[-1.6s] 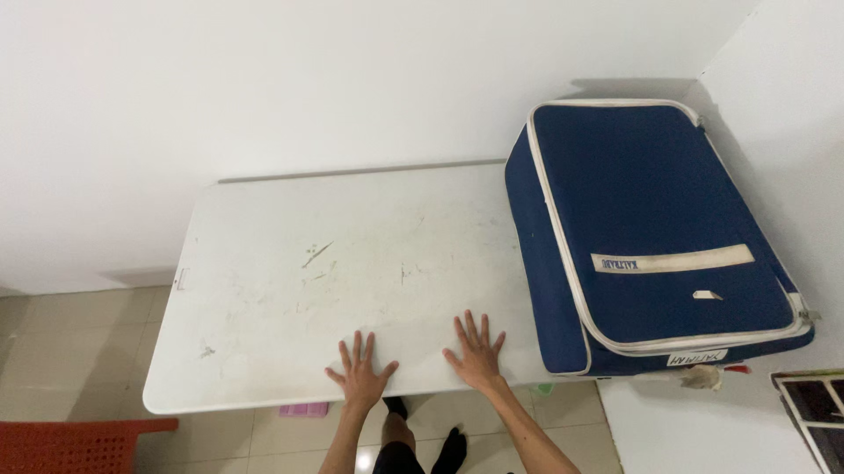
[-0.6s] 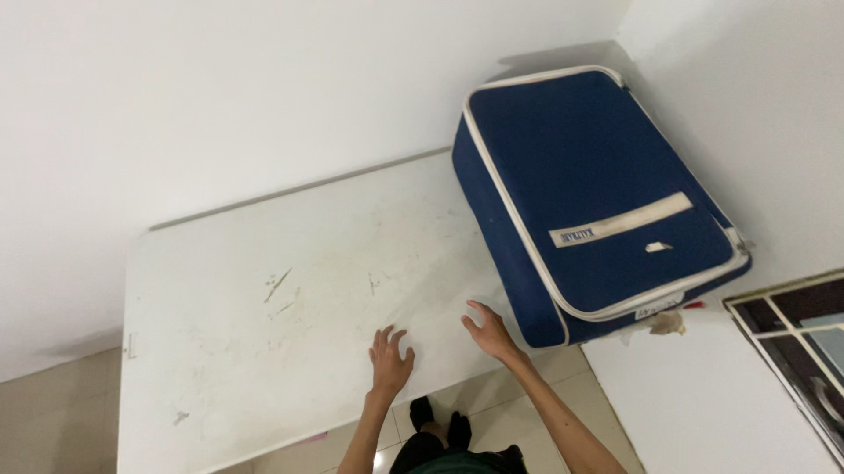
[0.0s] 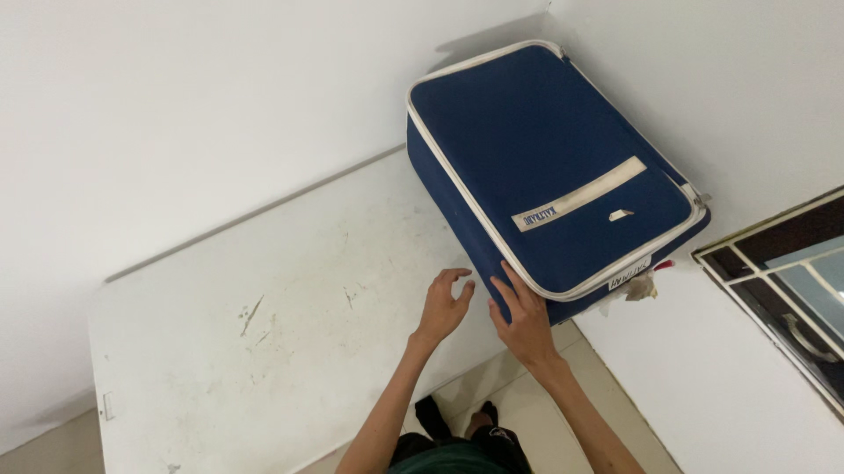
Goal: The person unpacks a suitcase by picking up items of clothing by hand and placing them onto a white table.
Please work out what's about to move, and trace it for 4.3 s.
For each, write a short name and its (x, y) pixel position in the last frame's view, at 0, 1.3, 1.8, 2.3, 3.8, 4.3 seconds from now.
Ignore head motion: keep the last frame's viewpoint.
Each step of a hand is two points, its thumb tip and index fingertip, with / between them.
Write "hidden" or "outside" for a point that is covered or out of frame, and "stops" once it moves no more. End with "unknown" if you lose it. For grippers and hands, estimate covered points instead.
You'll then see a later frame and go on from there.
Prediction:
blue suitcase lid with black lining: (547, 165) (762, 37) (634, 60) stops
white T-shirt with NY logo: hidden (507, 134) (507, 134) (507, 134) (423, 231) (371, 338)
left hand: (470, 283)/(468, 273) (554, 221)/(542, 199) (547, 198)/(542, 196) (566, 185)/(555, 181) (281, 311)/(302, 307) (281, 433)/(295, 427)
right hand: (491, 303)/(495, 280) (677, 90)/(697, 62) (626, 175)/(649, 144) (577, 202)/(561, 159) (426, 235)/(420, 217) (408, 328)/(402, 301)

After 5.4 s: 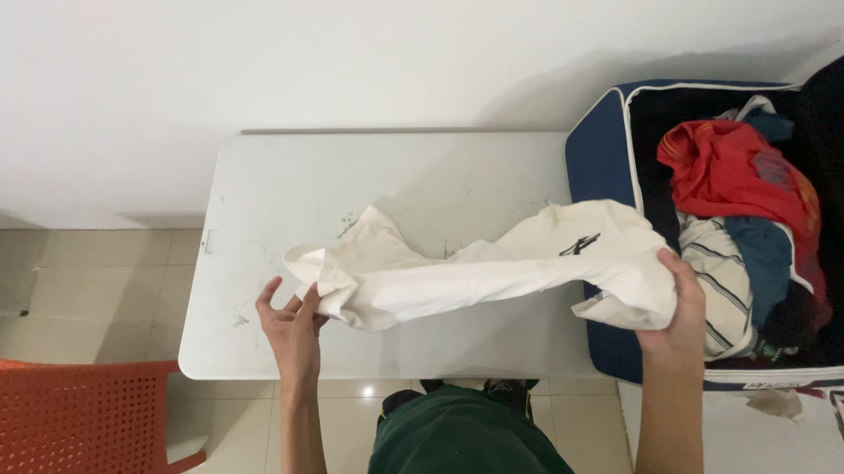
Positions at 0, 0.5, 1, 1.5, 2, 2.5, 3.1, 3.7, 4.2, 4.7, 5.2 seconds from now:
white T-shirt with NY logo: (481, 267) (435, 215) (433, 231) (437, 233) (434, 235) (443, 239) (440, 243) (438, 267) (442, 273) (434, 276) (432, 270)
left hand: (311, 290)/(286, 278) (348, 203)/(317, 177) (336, 319)/(316, 311) (358, 292)/(363, 289) (365, 329)/(366, 323) (363, 311)/(352, 304) (334, 323)/(334, 315) (368, 370)/(360, 384) (330, 343)/(316, 346) (367, 330)/(342, 305) (388, 316)/(358, 286)
right hand: (665, 255)/(643, 241) (513, 175)/(539, 135) (550, 293)/(568, 276) (551, 276)/(546, 271) (560, 301)/(549, 301) (542, 324)/(543, 301) (546, 325)/(556, 321) (540, 343)/(548, 345) (570, 325)/(578, 327) (533, 316)/(541, 299) (514, 308)/(529, 282)

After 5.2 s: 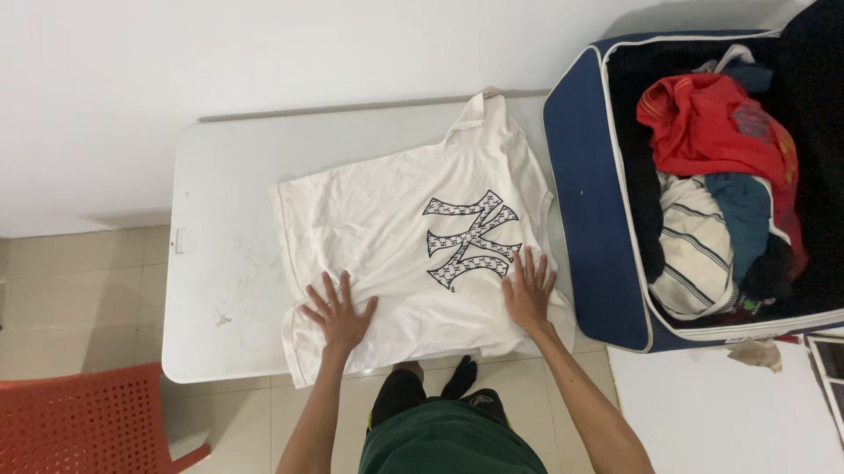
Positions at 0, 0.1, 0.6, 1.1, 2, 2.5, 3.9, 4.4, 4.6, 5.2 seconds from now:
white T-shirt with NY logo: (417, 250) (417, 247) (414, 241) (344, 255) (556, 219) (538, 224) (526, 189) (533, 185) (540, 184) (534, 180)
left hand: (376, 301)/(342, 273) (372, 297)/(339, 268) (363, 284)/(349, 273) (242, 294)/(235, 309) (586, 259)/(559, 219) (484, 262)/(483, 251) (541, 232)/(541, 208) (507, 177)/(517, 162) (519, 158)/(529, 141) (518, 200)/(501, 154)
right hand: (503, 282)/(517, 254) (502, 282)/(517, 253) (500, 278)/(512, 257) (507, 259)/(504, 243) (677, 224)/(687, 210) (554, 279)/(582, 248) (550, 281)/(567, 243) (543, 262)/(547, 237) (549, 259)/(561, 233) (549, 263)/(553, 227)

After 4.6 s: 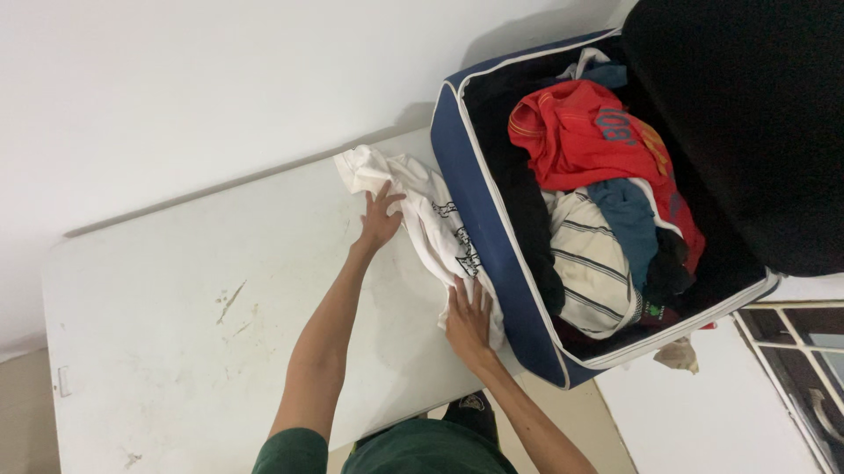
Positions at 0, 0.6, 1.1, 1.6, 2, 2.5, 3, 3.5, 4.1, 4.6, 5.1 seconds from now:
black garment: (531, 237) (531, 237) (531, 237) (531, 237) (531, 237) (531, 237) (552, 224) (621, 185) (418, 284) (404, 291) (388, 325)
left hand: (400, 214)/(407, 194) (412, 254)/(384, 212) (439, 230)/(421, 191) (438, 354)/(428, 326) (452, 379)/(440, 352) (461, 397)/(450, 371) (451, 414)/(449, 388) (445, 372)/(428, 347) (335, 385)/(347, 363) (291, 415)/(290, 403) (313, 391)/(305, 388)
right hand: (449, 313)/(455, 284) (450, 317)/(445, 281) (448, 321)/(446, 285) (457, 342)/(455, 315) (482, 407)/(463, 388) (537, 265)/(559, 232) (580, 208)/(577, 194) (760, 90)/(673, 89) (443, 317)/(445, 293) (436, 279)/(454, 268) (410, 324)/(415, 306)

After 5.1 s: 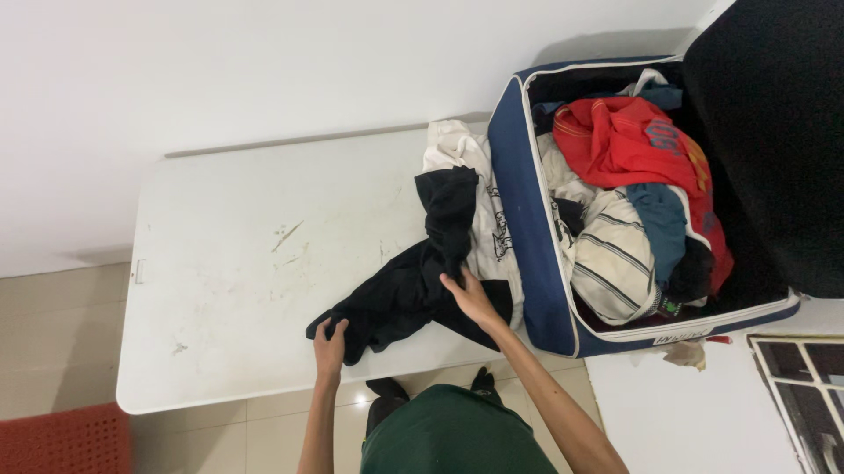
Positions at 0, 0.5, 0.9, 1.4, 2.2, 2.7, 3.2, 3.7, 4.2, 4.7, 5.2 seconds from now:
black garment: (419, 276) (445, 281) (428, 288) (433, 278) (411, 285) (404, 220) (437, 212) (499, 152) (493, 111) (460, 139) (459, 147)
left hand: (341, 321)/(333, 320) (399, 334)/(394, 308) (388, 343)/(371, 292) (309, 353)/(311, 343) (391, 223)/(412, 213) (354, 218)/(371, 187) (386, 151)/(401, 140) (456, 84)/(474, 96) (474, 87)/(486, 107) (454, 181)/(443, 154) (448, 248)/(442, 226)
right hand: (442, 274)/(447, 263) (465, 262)/(473, 250) (452, 284)/(441, 287) (511, 211)/(491, 208) (432, 296)/(461, 238) (421, 292)/(430, 267) (476, 276)/(490, 254) (526, 191)/(554, 165) (513, 96)/(532, 61) (475, 165)/(480, 131) (467, 231)/(479, 203)

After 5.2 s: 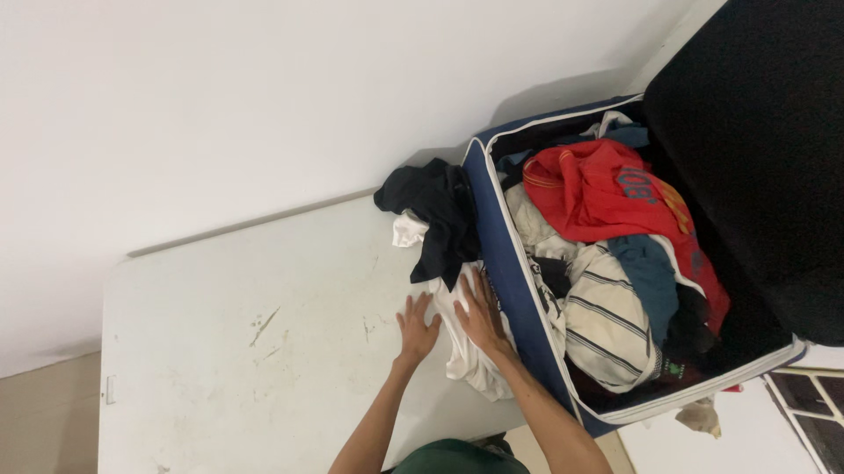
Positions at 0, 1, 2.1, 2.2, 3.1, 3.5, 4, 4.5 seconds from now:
red printed shirt: (613, 200) (613, 200) (637, 296) (596, 314) (435, 344) (439, 339) (469, 308) (480, 302)
left hand: (439, 318)/(429, 294) (492, 403)/(480, 367) (467, 396)/(451, 366) (473, 375)/(439, 336) (340, 377)/(382, 341) (366, 317)/(405, 297) (460, 311)/(450, 287) (468, 296)/(460, 265)
right hand: (455, 303)/(463, 273) (653, 245)/(649, 239) (582, 302)/(586, 273) (505, 339)/(494, 312) (472, 364)/(492, 325) (467, 334)/(483, 303) (480, 354)/(479, 306) (487, 353)/(482, 309)

